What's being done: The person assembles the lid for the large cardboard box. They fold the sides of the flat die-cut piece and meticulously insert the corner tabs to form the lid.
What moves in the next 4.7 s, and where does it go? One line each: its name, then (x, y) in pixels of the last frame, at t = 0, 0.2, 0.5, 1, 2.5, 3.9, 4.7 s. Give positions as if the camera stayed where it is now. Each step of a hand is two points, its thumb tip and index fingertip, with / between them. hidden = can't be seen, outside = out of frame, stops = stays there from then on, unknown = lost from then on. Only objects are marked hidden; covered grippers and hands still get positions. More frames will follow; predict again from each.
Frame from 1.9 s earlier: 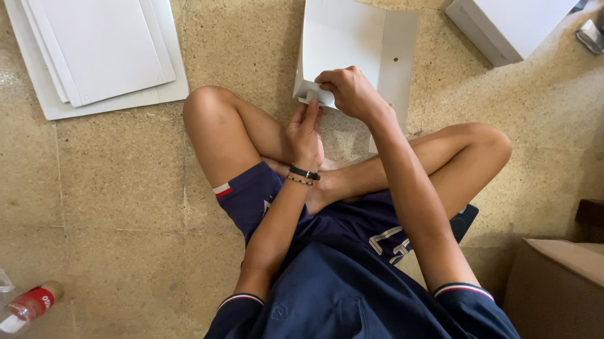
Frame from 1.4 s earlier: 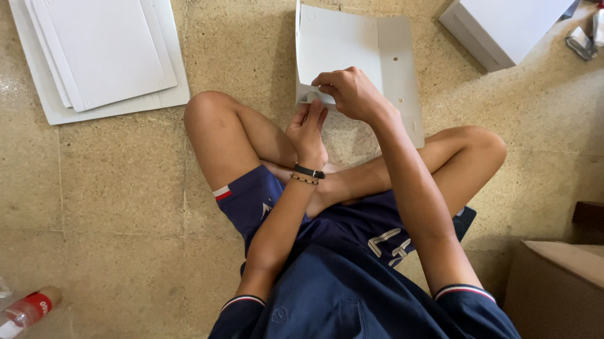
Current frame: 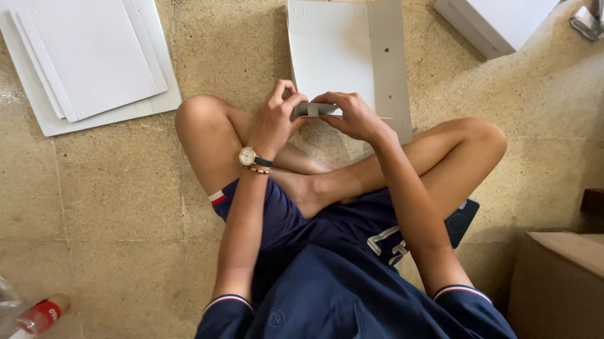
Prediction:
white die-cut cardboard box lid: (338, 55) (334, 55) (332, 55) (333, 54) (328, 48) (304, 56) (304, 58)
left hand: (314, 120)/(304, 105) (303, 117)/(301, 107) (304, 116)/(298, 106) (309, 112)/(300, 111) (300, 100)/(293, 104) (326, 96)/(322, 101) (314, 106)/(324, 114)
right hand: (322, 118)/(314, 102) (318, 122)/(311, 105) (316, 118)/(311, 105) (315, 112)/(315, 109) (383, 74)/(394, 58) (364, 110)/(363, 108) (367, 101)/(368, 95)

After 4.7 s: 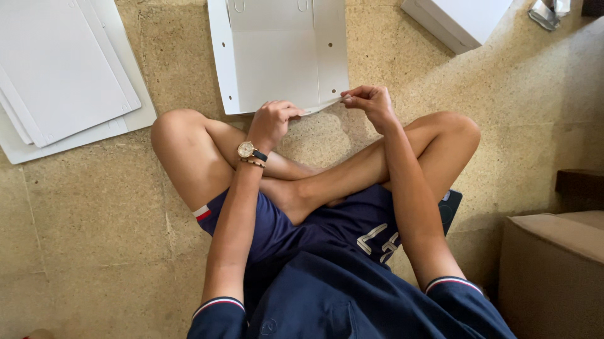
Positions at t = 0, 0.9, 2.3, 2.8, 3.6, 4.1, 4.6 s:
white die-cut cardboard box lid: (277, 64) (284, 66) (283, 61) (286, 58) (293, 53) (297, 45) (314, 43)
left hand: (292, 111)/(303, 118) (297, 121)/(307, 126) (296, 113)/(305, 113) (315, 111)/(319, 113) (317, 114)/(317, 117) (314, 103)/(311, 108) (305, 100)/(297, 106)
right hand: (344, 102)/(345, 96) (338, 98)/(350, 100) (338, 103)/(350, 91) (336, 96)/(323, 86) (323, 104)/(322, 103) (329, 100)/(326, 99) (316, 101)/(314, 98)

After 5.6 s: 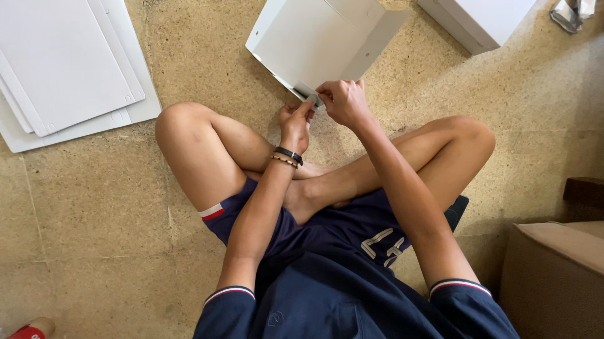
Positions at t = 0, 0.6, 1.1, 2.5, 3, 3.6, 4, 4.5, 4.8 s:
white die-cut cardboard box lid: (318, 41) (322, 42) (323, 44) (329, 44) (344, 51) (356, 60) (357, 64) (357, 57) (327, 41)
left hand: (313, 100)/(296, 103) (308, 101)/(290, 107) (308, 104)/(291, 110) (307, 103)/(301, 104) (307, 101)/(292, 84) (305, 105)/(300, 95) (306, 104)/(299, 96) (296, 102)/(294, 100) (298, 109)/(289, 106)
right hand: (322, 97)/(319, 94) (320, 100)/(315, 96) (316, 103)/(311, 96) (316, 105)/(311, 105) (312, 103)/(309, 103) (310, 104)/(307, 105) (312, 106)/(310, 107) (310, 104)/(310, 99) (305, 118)/(306, 108)

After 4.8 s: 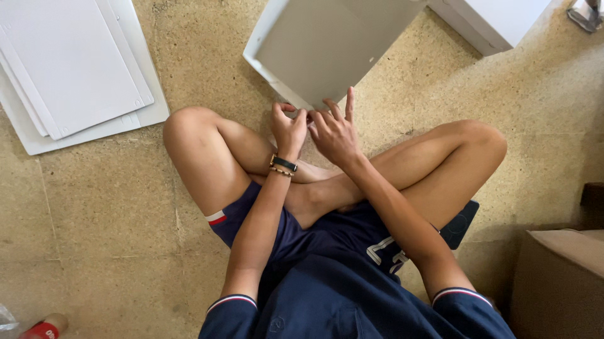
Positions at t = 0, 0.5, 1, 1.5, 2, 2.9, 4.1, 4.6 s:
white die-cut cardboard box lid: (330, 45) (310, 42) (289, 56) (287, 55) (310, 59) (375, 74) (356, 55) (358, 65)
left hand: (302, 113)/(293, 111) (321, 118)/(323, 101) (331, 116)/(328, 113) (331, 107)/(326, 111) (344, 75)/(340, 94) (318, 127)/(324, 139) (331, 112)/(325, 111) (352, 138)/(342, 123)
right hand: (308, 123)/(310, 113) (331, 104)/(330, 101) (334, 109)/(341, 107) (330, 110)/(339, 103) (360, 94)/(382, 61) (453, 4)/outside (390, 120)/(416, 85) (404, 109)/(396, 99)

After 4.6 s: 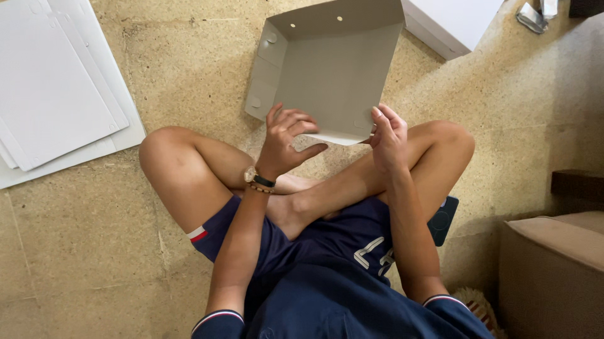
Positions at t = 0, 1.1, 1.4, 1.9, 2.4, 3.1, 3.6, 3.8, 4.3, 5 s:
white die-cut cardboard box lid: (328, 75) (320, 79) (323, 76) (323, 76) (326, 79) (329, 72) (319, 86) (321, 92) (316, 96) (301, 96)
left hand: (329, 145)/(318, 132) (317, 126)/(283, 130) (302, 118)/(271, 124) (272, 120)/(238, 112) (279, 120)/(245, 101) (323, 128)/(312, 107) (327, 119)/(316, 103) (327, 122)/(317, 102) (307, 136)/(305, 122) (304, 136)/(304, 125)
right hand: (377, 114)/(368, 105) (361, 129)/(359, 118) (353, 135)/(354, 124) (332, 150)/(336, 140) (332, 149)/(337, 138) (378, 117)/(391, 94) (375, 129)/(375, 114) (374, 127)/(371, 125) (351, 144)/(344, 147) (335, 145)/(327, 154)

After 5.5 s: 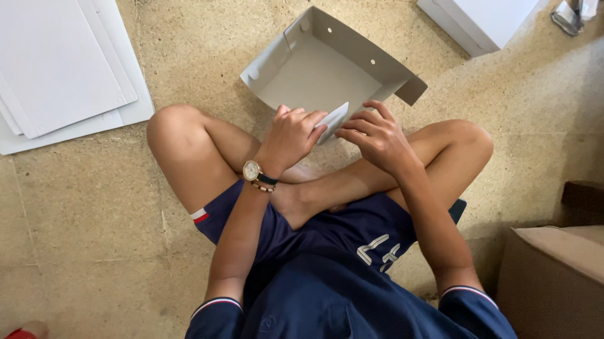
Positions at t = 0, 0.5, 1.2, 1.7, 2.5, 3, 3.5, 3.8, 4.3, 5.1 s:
white die-cut cardboard box lid: (326, 77) (321, 77) (328, 74) (329, 73) (325, 77) (323, 74) (324, 72) (329, 71) (334, 71) (338, 79)
left hand: (326, 127)/(326, 118) (321, 125)/(323, 118) (326, 133)/(319, 130) (325, 136)/(333, 119) (326, 150)/(330, 133) (325, 144)/(328, 125) (321, 141)/(321, 121) (320, 139)/(320, 124) (322, 137)/(319, 121) (322, 135)/(320, 127)
right hand: (348, 125)/(340, 135) (334, 136)/(339, 142) (329, 132)/(329, 135) (331, 131)/(333, 135) (327, 137)/(339, 128) (328, 139)/(334, 116) (326, 135)/(330, 119) (325, 135)/(330, 121) (324, 135)/(333, 120) (325, 131)/(334, 124)

